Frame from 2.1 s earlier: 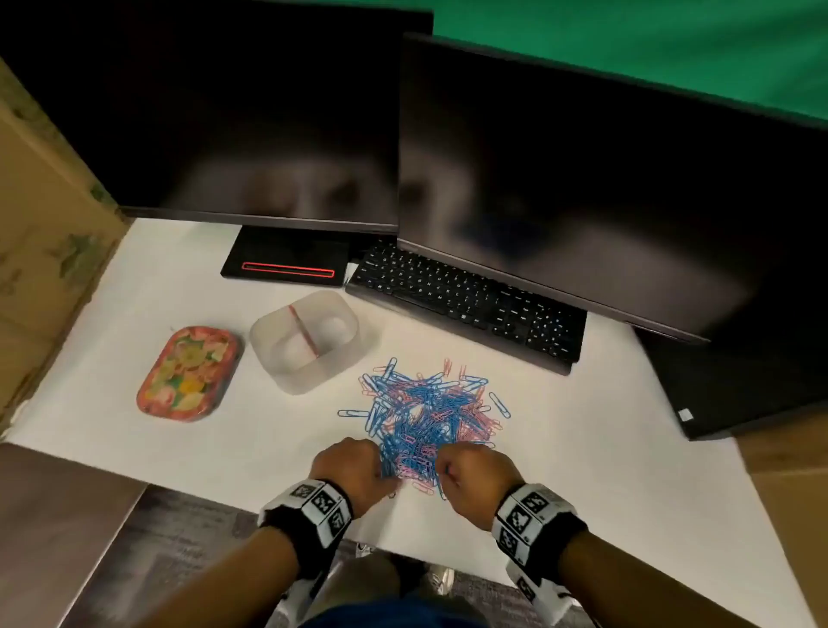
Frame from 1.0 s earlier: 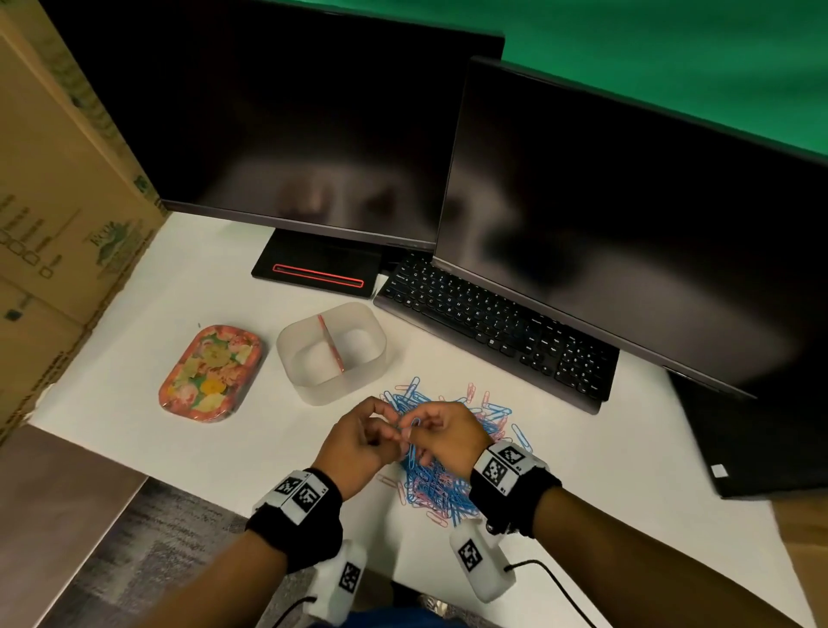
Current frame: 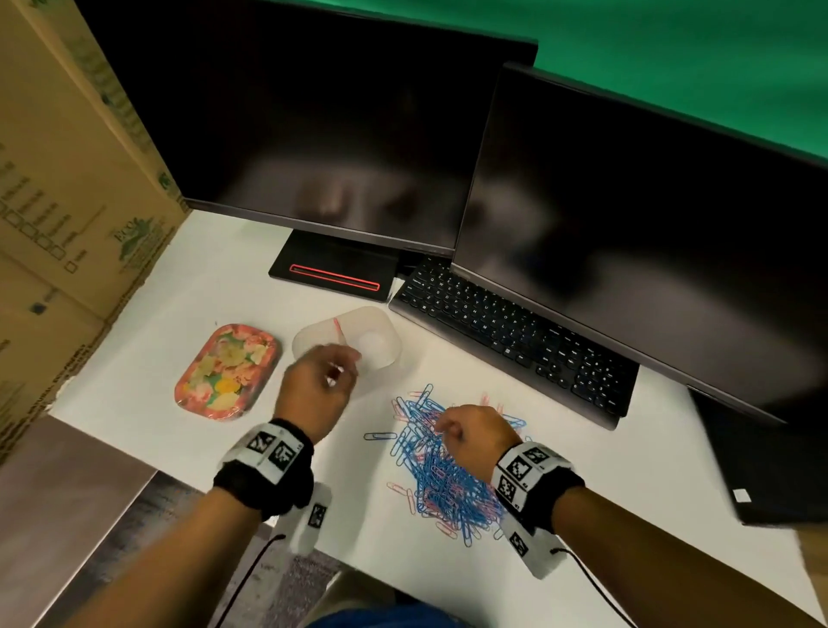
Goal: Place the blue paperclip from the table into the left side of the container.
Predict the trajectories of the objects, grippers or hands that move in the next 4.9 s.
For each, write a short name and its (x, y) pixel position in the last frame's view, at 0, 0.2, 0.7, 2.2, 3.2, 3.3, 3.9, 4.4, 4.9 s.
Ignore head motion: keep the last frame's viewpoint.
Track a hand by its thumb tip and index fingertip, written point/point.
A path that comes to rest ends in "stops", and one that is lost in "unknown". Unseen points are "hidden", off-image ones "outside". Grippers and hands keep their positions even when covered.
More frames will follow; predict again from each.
small bunch of blue paperclips: (343, 381) (329, 371) (329, 371) (329, 371) (329, 371) (329, 371) hidden hidden hidden
small bunch of blue paperclips: hidden hidden hidden (374, 441) (382, 421) (372, 402) (328, 371) hidden hidden
left hand: (350, 370)/(360, 359) (377, 429)/(386, 418) (378, 428)/(376, 429) (381, 426)/(386, 430) (398, 429)/(387, 441) (382, 410)/(380, 415) (319, 349)/(324, 349) (364, 387)/(370, 389) (446, 509)/(445, 496)
right hand: (450, 434)/(434, 431) (419, 446)/(425, 451) (416, 435)/(416, 440) (453, 497)/(435, 490) (444, 431)/(443, 430) (428, 420)/(425, 413) (329, 337)/(326, 335) (466, 415)/(454, 413) (454, 521)/(453, 487)

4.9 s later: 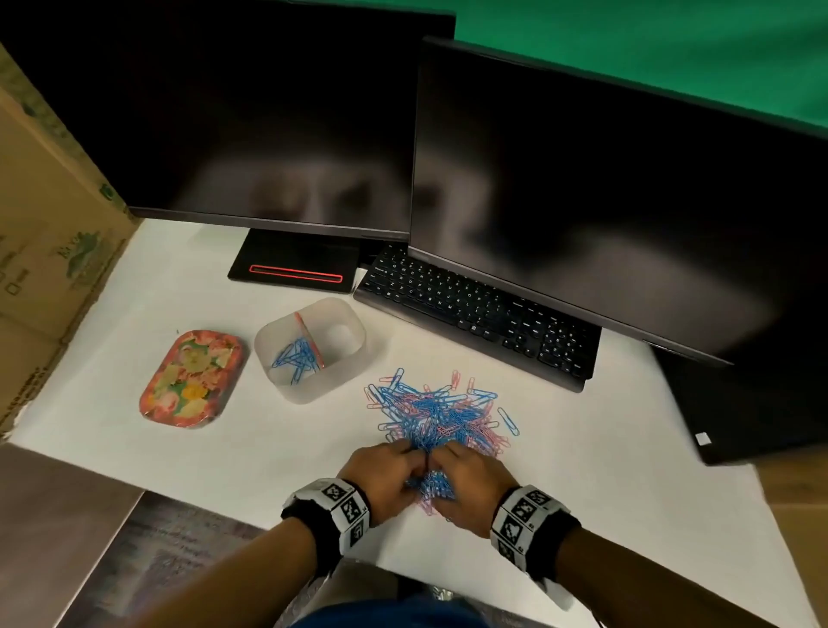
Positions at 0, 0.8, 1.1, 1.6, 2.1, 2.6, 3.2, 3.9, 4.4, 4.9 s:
small bunch of blue paperclips: hidden hidden hidden (385, 421) (423, 453) (368, 416) (294, 367) hidden hidden hidden
small bunch of blue paperclips: hidden hidden hidden hidden hidden (471, 448) (358, 357) hidden hidden hidden
left hand: (423, 486)/(422, 473) (388, 440)/(403, 427) (389, 421)/(397, 431) (384, 411)/(389, 412) (428, 459)/(434, 459) (428, 445)/(432, 444) (275, 327)/(303, 332) (303, 348)/(312, 347) (401, 474)/(408, 469) (396, 458)/(398, 459)
right hand: (432, 496)/(429, 464) (477, 445)/(471, 441) (480, 430)/(478, 433) (479, 438)/(474, 427) (463, 448)/(458, 450) (480, 459)/(463, 447) (338, 341)/(330, 342) (401, 358)/(389, 365) (435, 500)/(452, 492) (451, 476)/(452, 481)

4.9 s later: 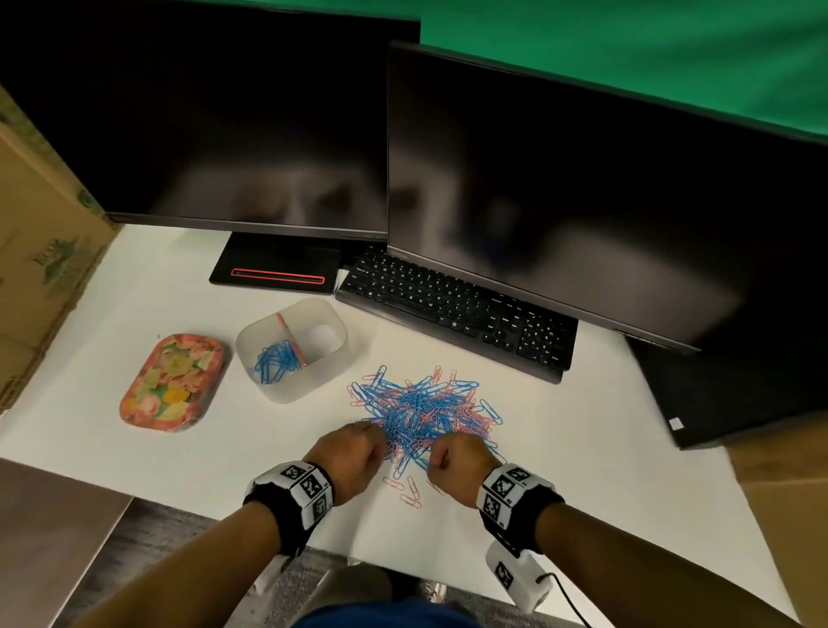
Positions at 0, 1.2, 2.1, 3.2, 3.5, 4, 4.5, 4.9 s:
small bunch of blue paperclips: hidden hidden (367, 422) (396, 409) hidden hidden hidden (352, 389)
left hand: (380, 453)/(381, 453) (394, 450)/(395, 452) (370, 412)/(377, 418) (405, 411)/(406, 416) (410, 423)/(408, 418) (398, 411)/(405, 412) (391, 403)/(408, 394) (357, 369)/(359, 382)
right hand: (434, 468)/(435, 473) (435, 456)/(441, 452) (459, 443)/(444, 428) (473, 472)/(468, 469) (474, 477)/(465, 465) (478, 456)/(474, 460) (483, 431)/(475, 430) (427, 397)/(412, 400)

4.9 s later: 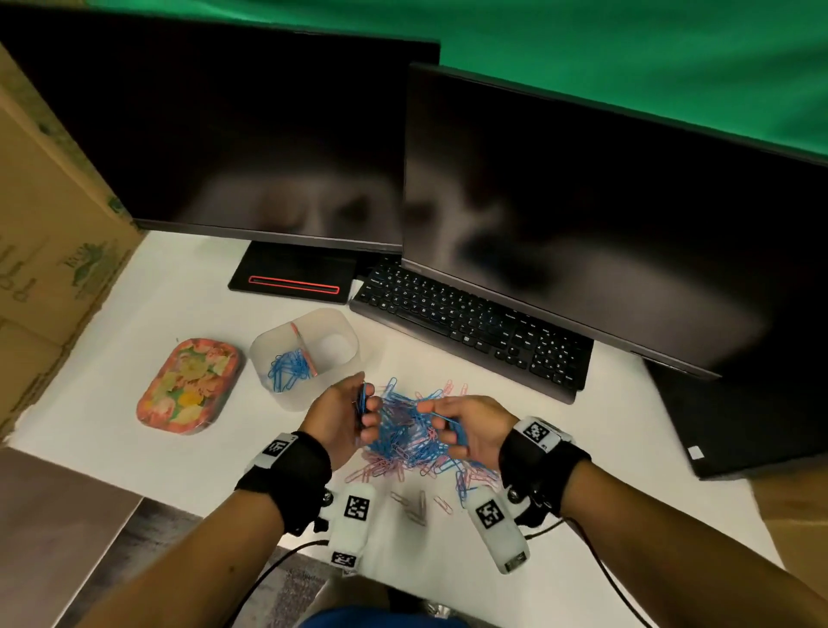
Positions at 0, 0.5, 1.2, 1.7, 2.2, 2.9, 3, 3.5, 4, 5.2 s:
small bunch of blue paperclips: (361, 401) (264, 364) hidden hidden hidden hidden hidden hidden hidden hidden
small bunch of blue paperclips: (457, 430) (303, 352) hidden hidden hidden hidden hidden hidden hidden hidden
small bunch of blue paperclips: hidden hidden hidden hidden hidden (367, 376) (341, 366) hidden hidden hidden
left hand: (367, 381)/(369, 395) (257, 316)/(277, 331) (365, 422)/(376, 421) (360, 439)/(385, 422) (389, 436)/(397, 433) (361, 390)/(368, 368) (337, 376)/(341, 362) (265, 366)/(265, 349) (371, 437)/(388, 429) (365, 411)/(375, 399)
right hand: (436, 413)/(421, 415) (284, 335)/(283, 341) (457, 425)/(447, 434) (464, 486)/(458, 480) (468, 489)/(453, 476) (406, 412)/(404, 406) (383, 398)/(378, 390) (309, 355)/(297, 343) (410, 439)/(411, 438) (410, 419)/(418, 417)

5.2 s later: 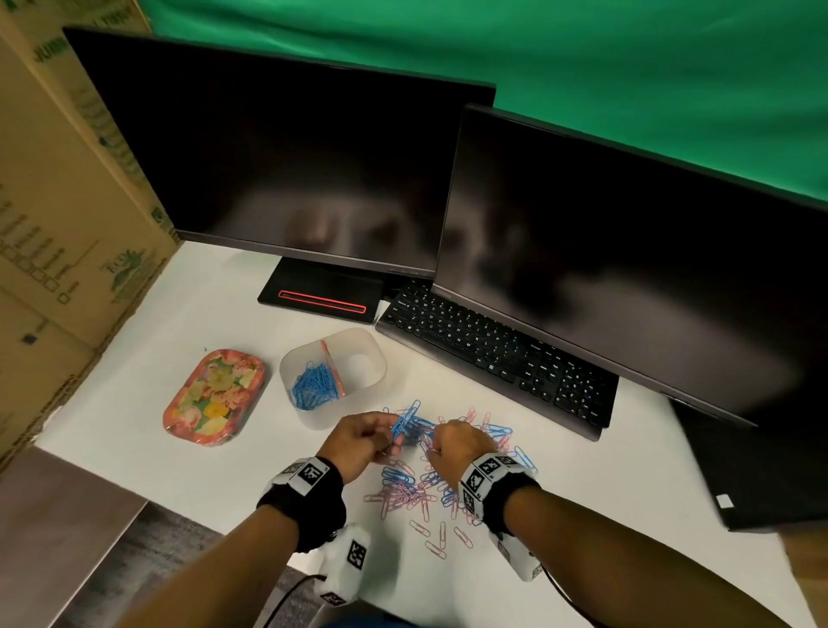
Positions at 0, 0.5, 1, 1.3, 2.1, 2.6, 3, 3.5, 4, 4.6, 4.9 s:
small bunch of blue paperclips: hidden (373, 434) (387, 446) (357, 409) hidden hidden hidden hidden hidden hidden hidden
left hand: (389, 435)/(400, 423) (378, 403)/(374, 428) (391, 406)/(404, 429) (346, 371)/(368, 389) (381, 424)/(383, 428) (388, 441)/(396, 442) (360, 448)/(373, 422) (353, 451)/(362, 442) (343, 412)/(347, 444) (373, 424)/(376, 432) (384, 429)/(388, 420)
right hand: (432, 445)/(440, 444) (446, 447)/(442, 449) (423, 440)/(412, 428) (410, 395)/(400, 387) (467, 432)/(453, 426) (436, 419)/(420, 407) (424, 407)/(411, 405) (436, 414)/(418, 402) (419, 411)/(420, 411) (407, 404)/(411, 408) (392, 428)/(406, 411)

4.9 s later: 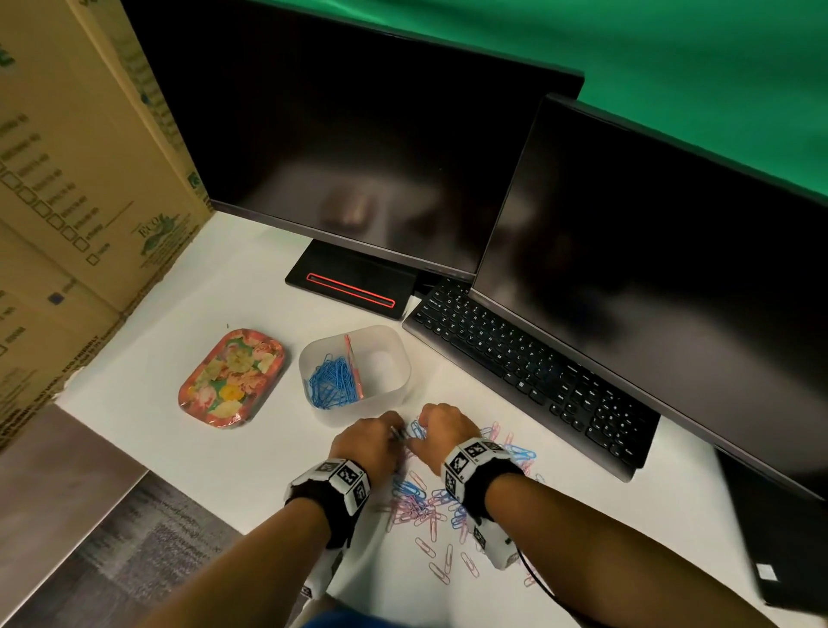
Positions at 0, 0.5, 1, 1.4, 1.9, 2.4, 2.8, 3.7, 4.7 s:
small bunch of blue paperclips: (443, 423) (443, 418) (443, 414) (449, 412) (477, 431) (486, 426) (381, 369) hidden hidden
left hand: (401, 437)/(405, 427) (395, 429)/(400, 411) (392, 437)/(393, 436) (405, 426)/(414, 414) (422, 428)/(424, 425) (426, 429)/(424, 430) (335, 370)/(345, 361) (378, 461)/(392, 452) (356, 444)/(368, 437)
right hand: (409, 436)/(424, 419) (414, 432)/(422, 424) (426, 420)/(425, 423) (448, 418)/(439, 402) (463, 413)/(465, 416) (469, 404)/(468, 407) (361, 350)/(357, 355) (448, 487)/(442, 492) (433, 463)/(426, 469)

